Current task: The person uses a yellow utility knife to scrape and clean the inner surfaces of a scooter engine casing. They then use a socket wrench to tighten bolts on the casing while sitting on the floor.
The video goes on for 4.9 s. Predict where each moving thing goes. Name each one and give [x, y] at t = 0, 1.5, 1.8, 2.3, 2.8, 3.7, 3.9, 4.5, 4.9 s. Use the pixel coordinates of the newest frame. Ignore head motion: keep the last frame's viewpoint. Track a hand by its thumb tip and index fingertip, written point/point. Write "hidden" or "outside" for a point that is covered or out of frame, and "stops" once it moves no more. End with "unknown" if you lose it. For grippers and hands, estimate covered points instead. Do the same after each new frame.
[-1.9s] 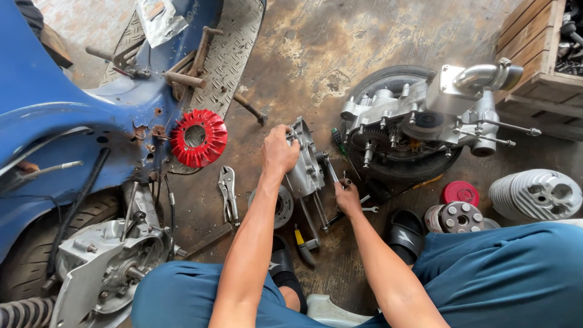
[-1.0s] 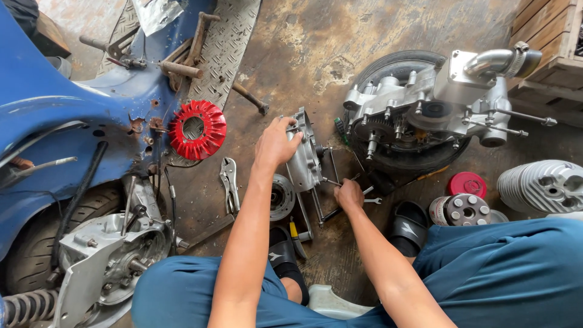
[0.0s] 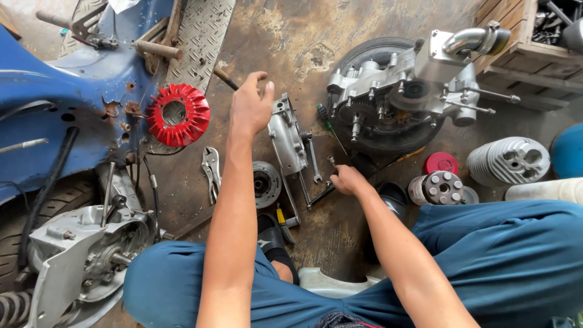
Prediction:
silver engine casing with kick-start lever: [287, 138] [272, 121] [271, 113] [274, 121] [272, 117] [266, 115] [266, 114] [260, 97] [277, 103]
Y-shaped socket wrench: [338, 171] [352, 141] [354, 138] [352, 142] [331, 158] [320, 159] [324, 161] [324, 147] [330, 141]
left hand: [269, 88]/[266, 78] [285, 103]/[276, 120] [269, 76]/[267, 100] [255, 86]/[264, 99] [242, 79]/[251, 93] [231, 76]/[246, 90] [232, 73]/[248, 88] [238, 59]/[245, 72] [296, 100]/[273, 87]
right hand: [333, 177]/[336, 170] [356, 149]/[344, 139] [355, 145]/[345, 133] [353, 148]/[356, 131] [332, 163]/[326, 155] [324, 162]/[316, 156] [324, 166]/[319, 158] [325, 152]/[329, 141] [347, 149]/[341, 125]

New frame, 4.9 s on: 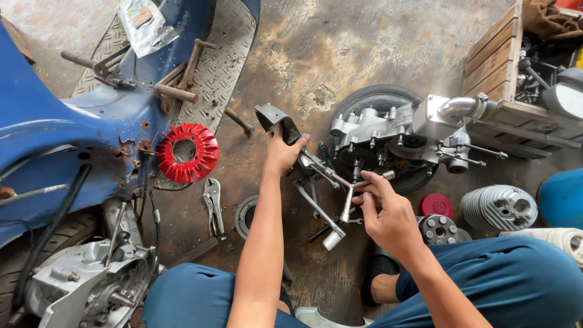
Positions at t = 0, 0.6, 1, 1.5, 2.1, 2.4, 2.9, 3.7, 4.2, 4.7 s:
right hand: [368, 195]/[363, 172] [352, 188]/[367, 189] [361, 189]/[349, 169] [344, 190]/[359, 194] [357, 193]/[349, 167] [346, 194]/[366, 182] [361, 180]/[346, 209] [343, 196]/[356, 194] [355, 184]/[340, 216] [341, 196]/[353, 191]

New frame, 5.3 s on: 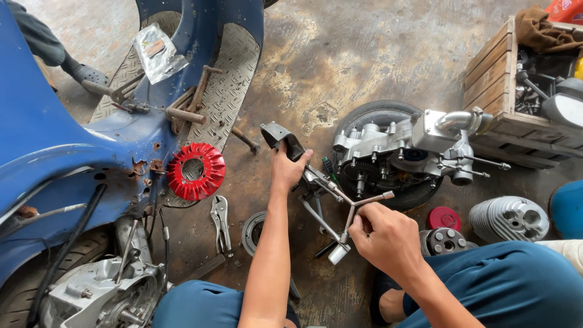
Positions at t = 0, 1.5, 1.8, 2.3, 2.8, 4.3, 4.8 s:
Y-shaped socket wrench: [353, 205] [353, 200] [355, 204] [351, 204] [351, 204] [351, 198] [345, 188]
right hand: [360, 218]/[361, 218] [360, 214]/[353, 184] [348, 207]/[362, 208] [359, 197]/[344, 225] [354, 216]/[364, 189] [357, 203]/[356, 183] [346, 197]/[378, 164]

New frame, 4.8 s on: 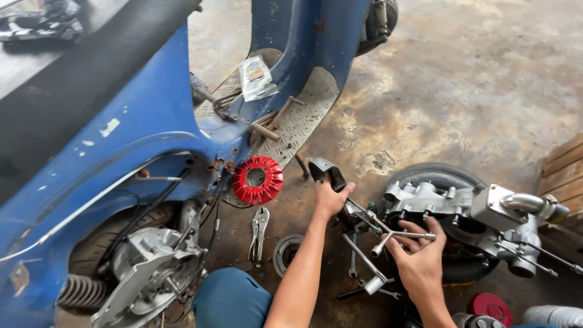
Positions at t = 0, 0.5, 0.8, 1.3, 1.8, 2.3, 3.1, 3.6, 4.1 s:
Y-shaped socket wrench: [391, 233] [381, 236] [385, 234] [382, 235] [383, 235] [383, 235] [383, 232] [384, 231] [380, 228]
right hand: [390, 242]/[429, 221] [369, 232]/[376, 229] [371, 230]/[383, 229] [369, 234]/[376, 228] [369, 232]/[378, 228] [368, 230]/[376, 226] stops

